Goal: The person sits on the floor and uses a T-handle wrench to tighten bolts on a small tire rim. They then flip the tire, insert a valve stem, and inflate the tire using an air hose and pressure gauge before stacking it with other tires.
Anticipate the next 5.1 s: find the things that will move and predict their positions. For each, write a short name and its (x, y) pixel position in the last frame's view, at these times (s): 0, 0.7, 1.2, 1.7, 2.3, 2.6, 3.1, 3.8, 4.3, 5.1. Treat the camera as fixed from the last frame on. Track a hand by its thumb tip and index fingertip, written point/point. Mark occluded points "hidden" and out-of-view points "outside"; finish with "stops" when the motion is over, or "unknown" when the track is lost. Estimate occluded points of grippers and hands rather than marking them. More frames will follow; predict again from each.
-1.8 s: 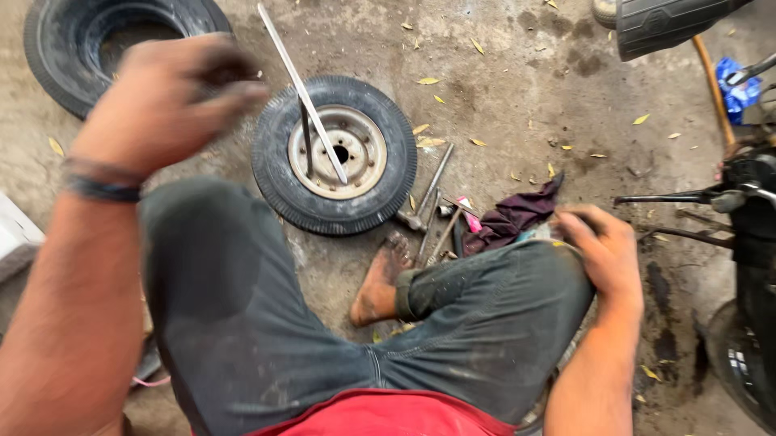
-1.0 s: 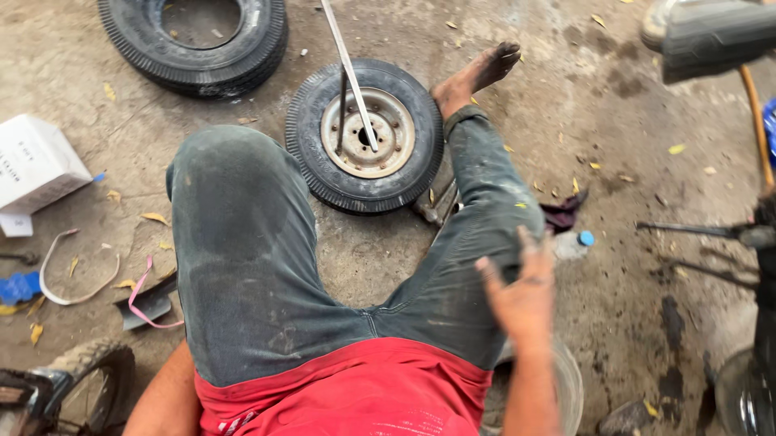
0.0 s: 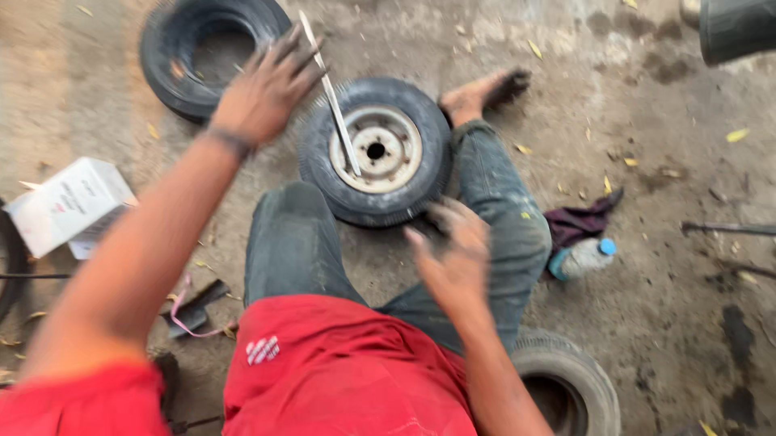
metal T-handle wrench: (331, 97) (344, 131) (363, 180) (358, 203) (372, 182) (353, 165) (332, 186) (349, 203) (351, 203) (441, 147)
left hand: (293, 95)/(316, 69) (332, 119)/(331, 121) (358, 179)/(347, 157) (362, 190)/(340, 176) (301, 143)/(302, 141) (227, 137)/(233, 138) (271, 145)/(265, 142) (328, 167)/(309, 181) (334, 183)/(319, 183) (279, 160)/(270, 161)
right hand: (411, 236)/(432, 212) (364, 161)/(370, 151) (391, 183)/(434, 179) (395, 198)/(442, 209) (356, 189)/(366, 172) (363, 181)/(374, 170) (327, 195)/(345, 192) (366, 194)/(412, 190) (340, 208)/(347, 184) (426, 151)/(442, 148)

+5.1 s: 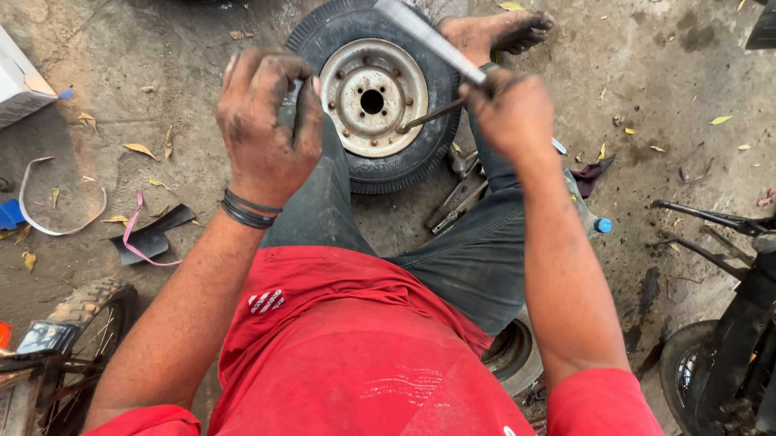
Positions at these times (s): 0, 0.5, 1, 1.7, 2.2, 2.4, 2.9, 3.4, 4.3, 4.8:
metal T-handle wrench: (470, 82) (428, 135) (423, 123) (450, 95) (438, 24) (435, 40) (433, 31) (428, 37) (389, 21) (397, 4)
left hand: (310, 85)/(301, 86) (420, 114)/(414, 97) (432, 141)/(400, 121) (377, 116)/(354, 79) (348, 73)/(335, 61) (400, 62)/(390, 43) (429, 6)/(409, 11) (427, 16)/(397, 34) outside outside
right hand: (464, 92)/(480, 92) (424, 154)/(426, 142) (440, 123)/(485, 111) (452, 105)/(460, 86) (434, 39)/(454, 29) (443, 53)/(446, 31) (472, 44)/(515, 57) (461, 47)/(499, 42) (414, 49)/(417, 27) (433, 38)/(460, 48)

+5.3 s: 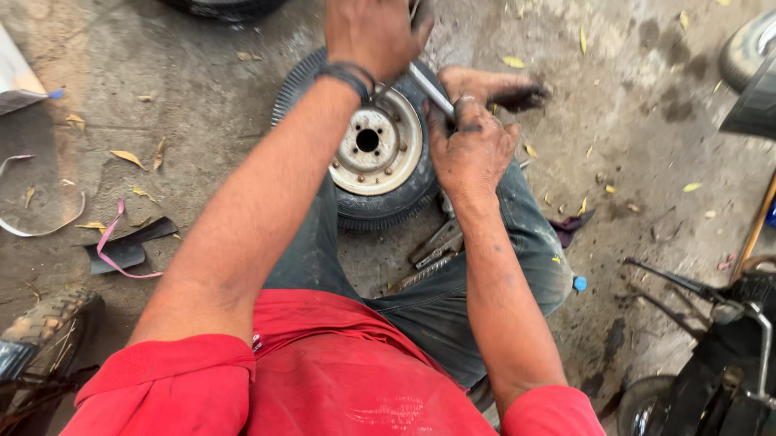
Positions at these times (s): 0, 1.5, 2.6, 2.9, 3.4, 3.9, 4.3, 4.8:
metal T-handle wrench: (407, 67) (395, 99) (347, 87) (337, 98) (327, 122) (327, 114) (317, 134) (327, 173)
left hand: (425, 23)/(402, 18) (297, 81)/(292, 81) (349, 50)/(332, 55) (236, 56)/(234, 70) (323, 98)/(307, 92) (333, 90)/(291, 98) (245, 100)/(239, 52) (291, 120)/(281, 106)
right hand: (427, 110)/(455, 109) (415, 103)/(433, 88) (350, 103)/(370, 88) (347, 115)/(361, 105) (335, 137)/(352, 127) (363, 146)/(390, 148) (321, 152)/(334, 145) (347, 189)/(357, 181)

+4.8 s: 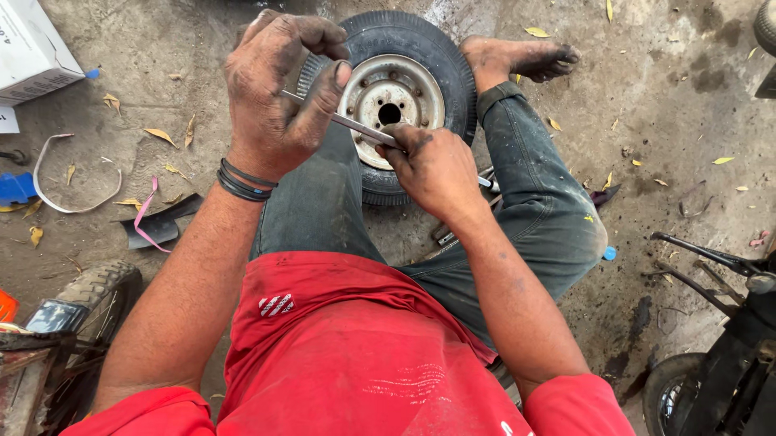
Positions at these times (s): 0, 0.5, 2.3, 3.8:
metal T-handle wrench: (366, 131) (380, 136) outside (572, 146)
left hand: (339, 67)/(330, 52) (377, 107)/(366, 95) (375, 92)/(364, 77) (434, 123)/(419, 123)
right hand: (382, 152)/(390, 145) (378, 151)/(385, 138) (591, 210)/(592, 210) (546, 233)/(581, 218)

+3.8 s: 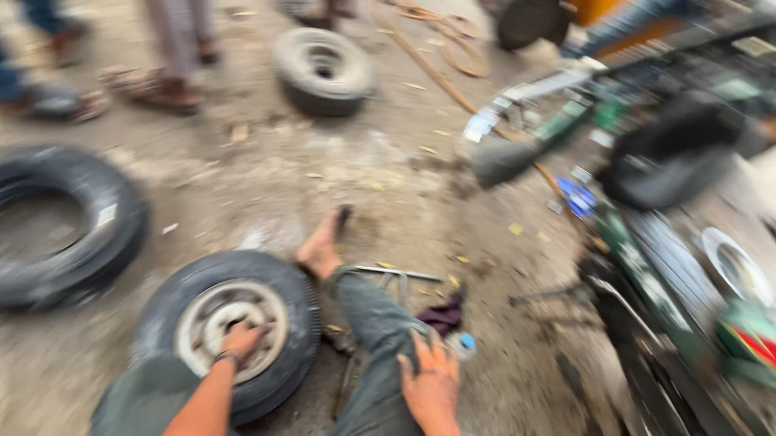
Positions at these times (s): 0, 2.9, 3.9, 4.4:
black tire on white rim: (228, 335) (278, 170) (281, 151) (278, 155)
left hand: (277, 320)/(269, 326) (262, 97)/(244, 79) (290, 114)/(270, 92) (284, 107)/(265, 89)
right hand: (401, 358)/(415, 331) (390, 201)/(382, 205) (343, 263)/(345, 256) (352, 251)/(361, 243)

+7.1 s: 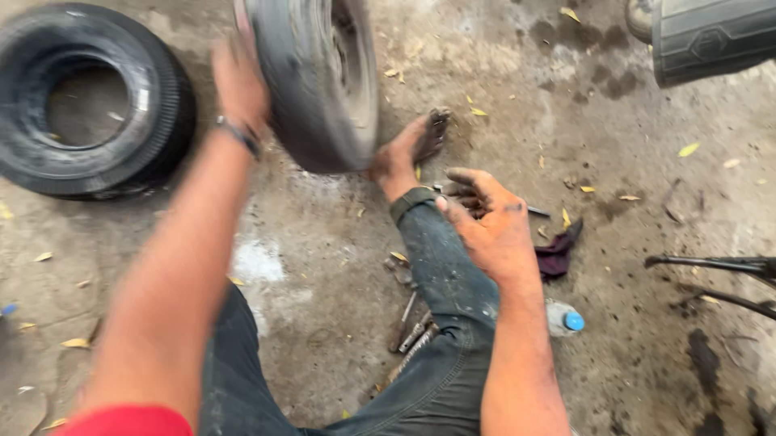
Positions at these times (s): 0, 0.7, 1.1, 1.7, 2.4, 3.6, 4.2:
worn grey tire on dark rim: (318, 70) (280, 160) (264, 175) (270, 202) (272, 208) (278, 215) (278, 215)
left hand: (232, 13)/outside (270, 246)/(253, 254) (268, 203)/(256, 201) (289, 190)/(292, 194) (310, 229)/(302, 210) (264, 245)/(256, 234) (256, 254)/(252, 249)
right hand: (442, 204)/(452, 176) (370, 214)/(391, 219) (307, 263)/(334, 249) (373, 124)/(363, 131) (344, 170)/(353, 171) (438, 344)/(424, 317) (440, 319)/(462, 312)

